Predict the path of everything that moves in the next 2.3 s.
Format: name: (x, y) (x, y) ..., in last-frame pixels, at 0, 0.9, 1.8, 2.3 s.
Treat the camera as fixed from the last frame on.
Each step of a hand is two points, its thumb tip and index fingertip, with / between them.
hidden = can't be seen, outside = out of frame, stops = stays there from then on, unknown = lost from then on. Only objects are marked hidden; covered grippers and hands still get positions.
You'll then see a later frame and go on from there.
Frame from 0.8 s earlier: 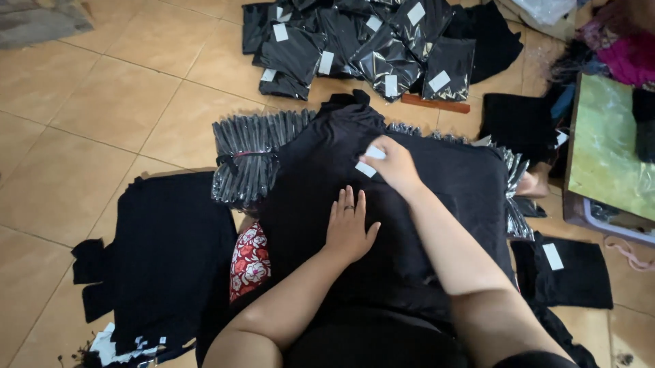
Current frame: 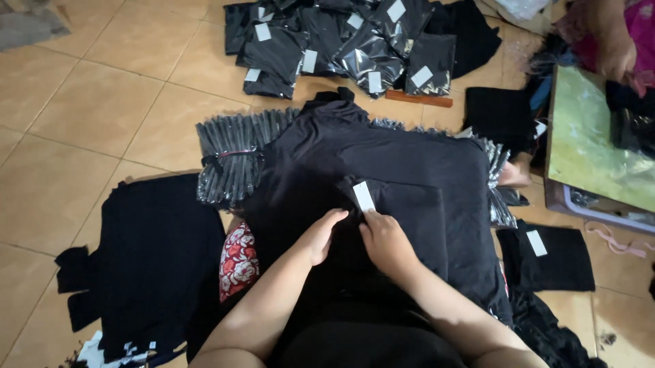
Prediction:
folded black garment with white tag: (397, 223) (623, 241) (558, 254) (558, 254)
left hand: (355, 205)/(352, 201) (359, 199)/(375, 200) (362, 196)/(376, 190) (295, 266)/(285, 236)
right hand: (360, 225)/(363, 212) (654, 232)/outside (517, 215)/(538, 196) (488, 291)/(502, 261)

